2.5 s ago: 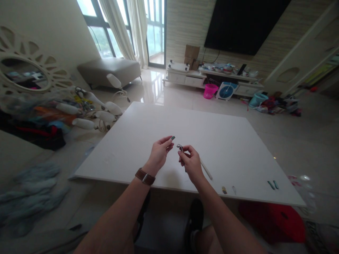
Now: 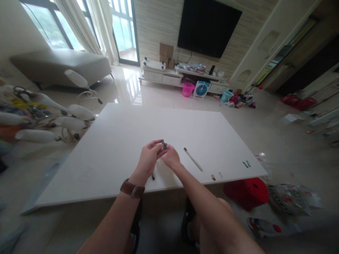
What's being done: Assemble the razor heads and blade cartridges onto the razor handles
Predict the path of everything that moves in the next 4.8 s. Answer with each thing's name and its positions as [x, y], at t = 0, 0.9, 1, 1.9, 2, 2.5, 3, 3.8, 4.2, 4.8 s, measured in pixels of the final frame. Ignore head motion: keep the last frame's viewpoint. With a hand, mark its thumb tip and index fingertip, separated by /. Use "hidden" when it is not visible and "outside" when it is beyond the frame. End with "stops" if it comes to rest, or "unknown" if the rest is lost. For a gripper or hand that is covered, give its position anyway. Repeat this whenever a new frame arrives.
green and black razor blade cartridge: [164, 145] [172, 144] [173, 145] [172, 147] [173, 148] [171, 147] stops
white toothbrush with dark bristles: [193, 159] [189, 149] [190, 147] [187, 146] [184, 152] [186, 147] [185, 150] [182, 155] [183, 151] [181, 154]
left hand: [165, 144]/[164, 141] [172, 143]/[172, 142] [173, 144]/[173, 144] [172, 148]/[173, 148] [173, 149]/[174, 149] [172, 147]/[173, 147] stops
right hand: [161, 153]/[160, 152] [187, 147]/[188, 150] [189, 147]/[188, 150] [185, 147]/[183, 148] [183, 150]/[181, 152] [184, 148]/[181, 150] [183, 149]/[182, 152] [181, 155]/[179, 158] stops

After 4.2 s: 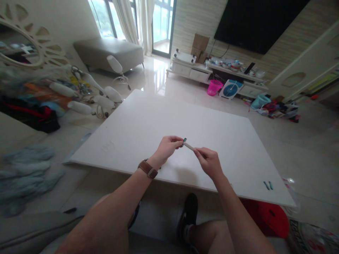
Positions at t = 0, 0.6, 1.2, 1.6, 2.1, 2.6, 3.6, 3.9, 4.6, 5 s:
white toothbrush with dark bristles: [195, 150] [193, 152] [191, 157] [196, 151] [191, 172] [185, 175] [190, 165] [186, 165] [190, 158] [189, 160]
right hand: [194, 151]/[191, 154] [192, 153]/[190, 156] [191, 156]/[189, 160] [194, 153]/[192, 156] [192, 174]/[190, 176] [187, 176]/[186, 179] [189, 164]/[187, 167] [185, 167]/[183, 168] [190, 159]/[187, 158] [190, 161]/[186, 161]

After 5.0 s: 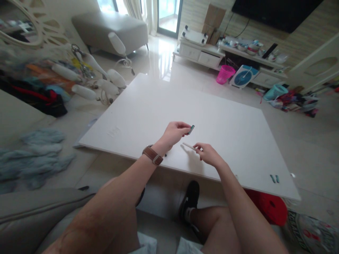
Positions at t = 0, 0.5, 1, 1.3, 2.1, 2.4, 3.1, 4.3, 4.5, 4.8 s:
white toothbrush with dark bristles: [195, 150] [198, 153] [193, 155] [190, 158] [194, 175] [207, 151] [195, 172] [192, 170] [190, 164] [187, 172]
right hand: [196, 151]/[192, 151] [198, 153]/[195, 154] [195, 158]/[190, 158] [190, 162]/[190, 164] [197, 175]/[197, 176] [205, 151]/[205, 154] [198, 171]/[201, 174] [194, 171]/[195, 174] [191, 165]/[192, 169] [189, 174]/[191, 177]

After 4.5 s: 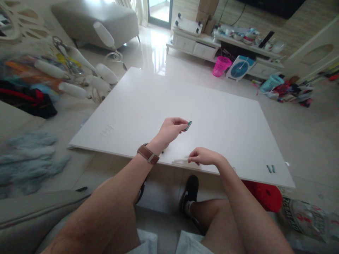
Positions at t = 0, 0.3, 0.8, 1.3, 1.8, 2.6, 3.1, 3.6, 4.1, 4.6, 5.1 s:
white toothbrush with dark bristles: [188, 160] [185, 168] [186, 176] [183, 170] [181, 162] [173, 158] [204, 145] [213, 152] [210, 162] [218, 162] [212, 165]
right hand: [189, 161]/[190, 165] [187, 170]/[189, 173] [188, 174]/[191, 177] [185, 170]/[187, 173] [182, 163]/[183, 167] [168, 155]/[170, 162] [203, 145]/[202, 149] [212, 153]/[211, 157] [209, 164]/[210, 167] [214, 163]/[216, 168] [209, 166]/[212, 170]

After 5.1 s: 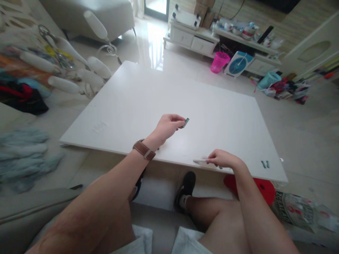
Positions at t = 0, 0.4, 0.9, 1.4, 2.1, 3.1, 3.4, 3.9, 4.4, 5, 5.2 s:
white toothbrush with dark bristles: [207, 161] [201, 155] [209, 139] [206, 140] [199, 146] [188, 154] [185, 162] [186, 163] [184, 167] stops
right hand: [204, 162]/[208, 166] [199, 156]/[201, 161] [209, 138]/[207, 143] [205, 142]/[205, 148] [198, 145]/[196, 152] [183, 151]/[186, 162] [176, 163]/[186, 170] [180, 166]/[185, 169] [169, 171]/[185, 176] [172, 170]/[184, 173] [168, 177]/[185, 177]

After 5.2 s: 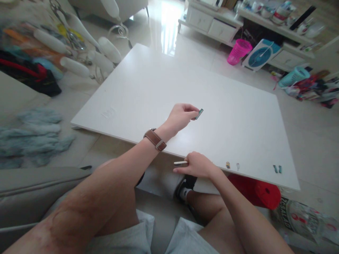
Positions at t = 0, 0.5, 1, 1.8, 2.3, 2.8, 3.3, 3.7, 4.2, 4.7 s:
green and black razor blade cartridge: [200, 114] [201, 113] [203, 118] [209, 131] [212, 133] [203, 125] [202, 114] [203, 121] [205, 117] [204, 120]
white toothbrush with dark bristles: [190, 162] [193, 160] [218, 136] [226, 135] [220, 140] [229, 126] [209, 120] [216, 126] [223, 121] [219, 124]
left hand: [197, 114]/[200, 114] [198, 114]/[201, 114] [203, 117]/[204, 117] [212, 132]/[210, 132] [217, 137]/[214, 136] [204, 125]/[204, 126] [205, 114]/[203, 115] [205, 122]/[203, 121] [209, 117]/[205, 116] [208, 119]/[206, 120]
right hand: [174, 170]/[190, 172] [180, 163]/[195, 167] [219, 127]/[210, 138] [225, 134]/[220, 140] [227, 132]/[219, 139] [223, 122]/[214, 127] [208, 115]/[204, 123] [214, 123]/[209, 130] [212, 116]/[209, 116] [209, 119]/[207, 121]

